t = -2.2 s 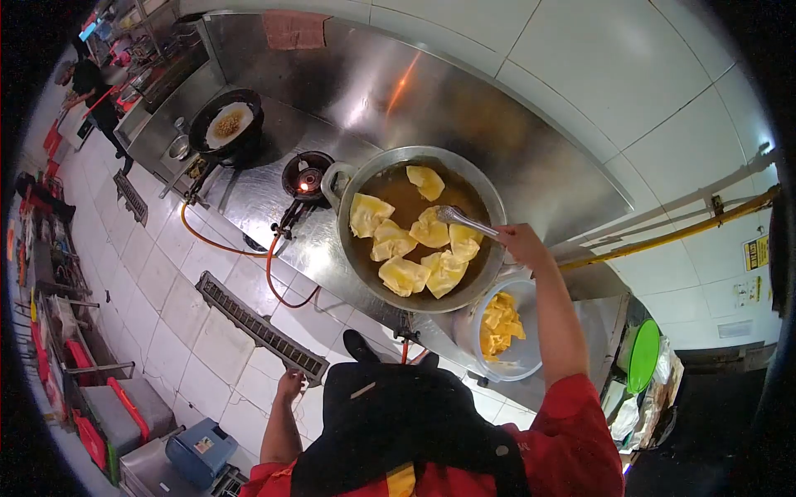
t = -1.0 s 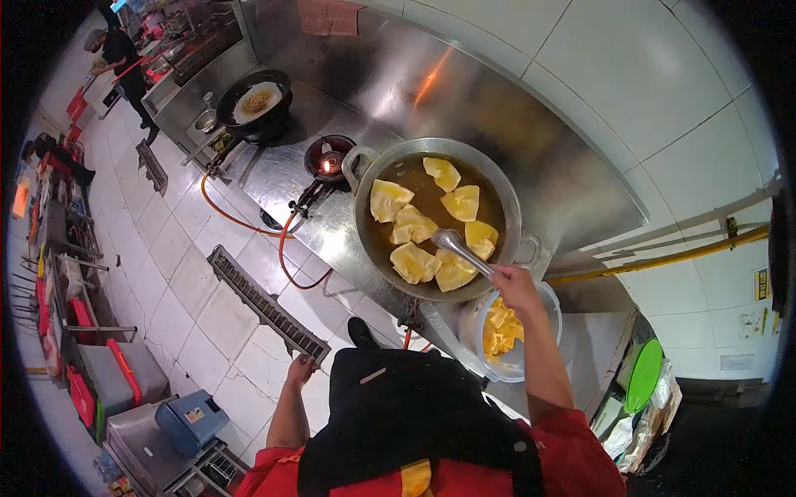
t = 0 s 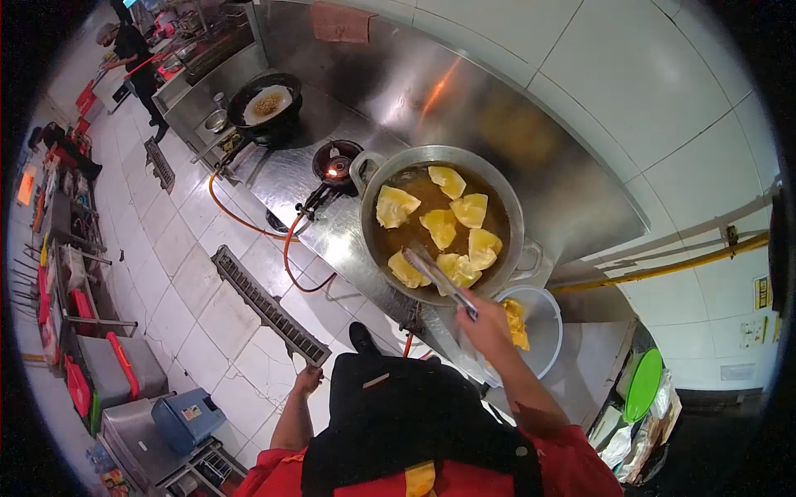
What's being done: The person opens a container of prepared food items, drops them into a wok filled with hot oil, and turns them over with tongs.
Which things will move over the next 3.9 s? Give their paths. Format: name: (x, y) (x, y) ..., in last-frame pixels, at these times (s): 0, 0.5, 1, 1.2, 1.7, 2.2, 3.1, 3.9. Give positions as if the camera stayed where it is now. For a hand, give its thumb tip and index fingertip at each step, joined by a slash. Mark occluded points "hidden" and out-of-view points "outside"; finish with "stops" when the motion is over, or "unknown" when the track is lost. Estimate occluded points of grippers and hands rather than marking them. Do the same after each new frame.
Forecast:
metal tongs: (440, 281) (435, 223) (434, 218) (413, 247) (474, 270) (455, 265) (430, 283) (517, 273)
yellow wonton: (396, 206) (390, 204) (403, 183) (404, 208) stops
yellow wonton: (407, 268) (407, 268) (407, 268) (407, 268) (407, 268) (408, 267) (412, 243) (444, 255)
right hand: (461, 308)/(465, 286) (458, 239)/(454, 242) (449, 251)/(450, 235) (435, 278)/(436, 257) (488, 295)/(492, 283) (495, 263)/(488, 263) (466, 317)/(465, 298) (534, 298)/(538, 285)

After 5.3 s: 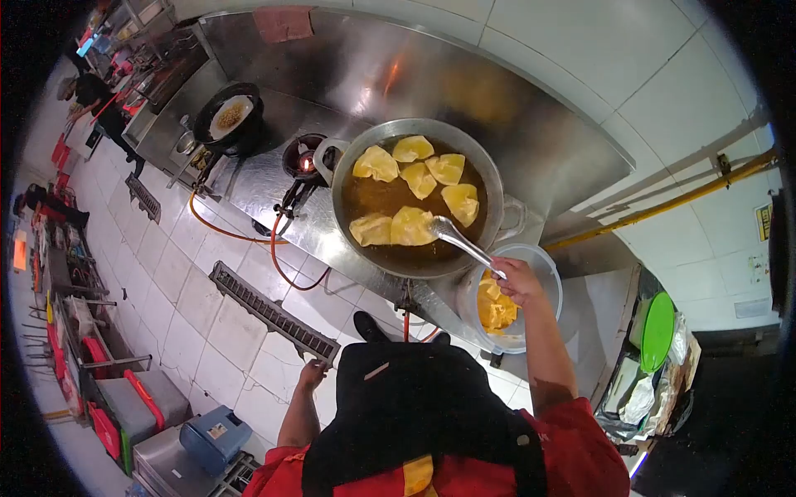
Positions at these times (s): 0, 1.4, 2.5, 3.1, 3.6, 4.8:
metal tongs: (468, 247) (478, 232) (493, 231) (486, 227) (493, 236) (557, 304)
yellow wonton: (460, 203) (465, 195) (451, 195) (446, 199) (449, 177) (517, 282)
left hand: (325, 363)/(324, 365) (338, 373)/(337, 372) (329, 360)/(329, 363) (329, 364)/(329, 366) (334, 364)/(333, 365) (351, 368)/(350, 368)
right hand: (494, 264)/(489, 262) (492, 264)/(495, 247) (514, 251)/(513, 255) (503, 254)/(505, 245) (517, 273)/(519, 255) (573, 332)/(569, 327)

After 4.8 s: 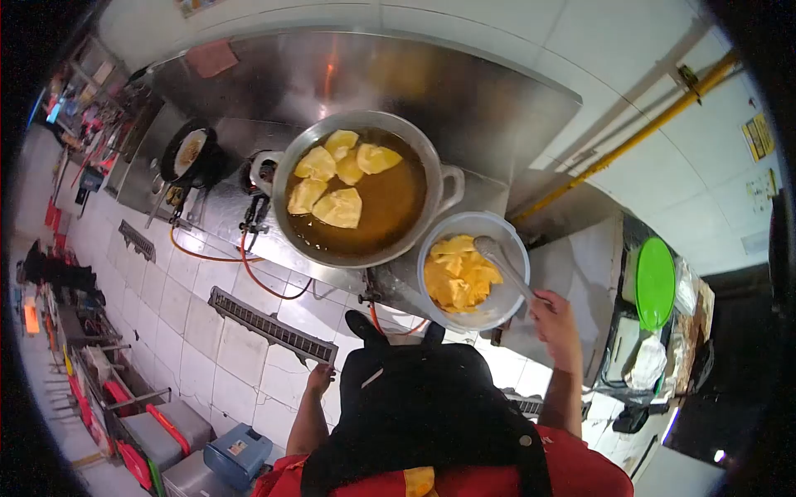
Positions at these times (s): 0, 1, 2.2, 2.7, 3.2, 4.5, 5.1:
metal tongs: (507, 270) (399, 175) (408, 239) (416, 231) (424, 225) (494, 295) (429, 223)
yellow wonton: (378, 158) (376, 158) (382, 191) (387, 198) (381, 187) (461, 263) hidden
left hand: (332, 366)/(332, 365) (314, 367)/(315, 369) (328, 371)/(327, 368) (332, 381)/(333, 382) (326, 372)/(327, 373) (328, 354)/(332, 351) (329, 366)/(328, 368)
right hand: (531, 299)/(529, 294) (416, 195)/(420, 190) (431, 281)/(433, 264) (445, 276)/(444, 254) (442, 261)/(445, 248) (513, 326)/(510, 322) (457, 250)/(460, 243)

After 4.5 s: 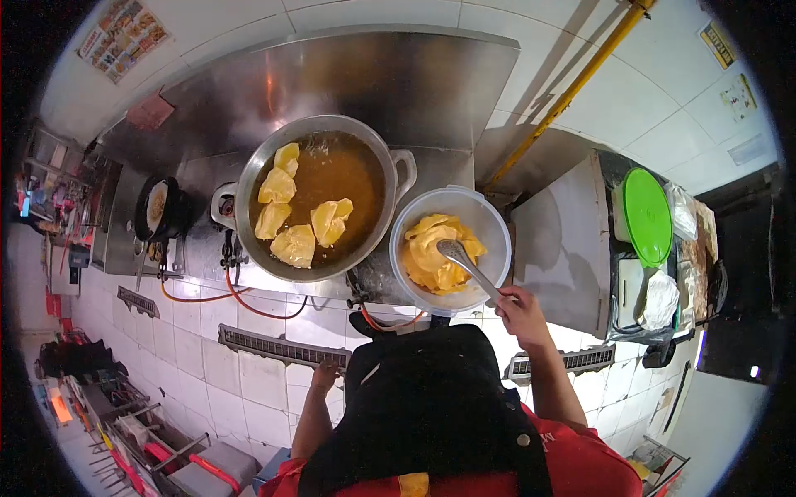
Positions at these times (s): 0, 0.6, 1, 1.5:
metal tongs: (473, 271) (383, 216) (309, 172) (311, 164)
left hand: (334, 364)/(338, 360) (338, 375)/(339, 377) (332, 387)/(334, 387) (326, 391)/(329, 392)
right hand: (500, 299)/(497, 295) (418, 237)/(421, 228) (329, 171)/(335, 173) (333, 168)/(338, 168)

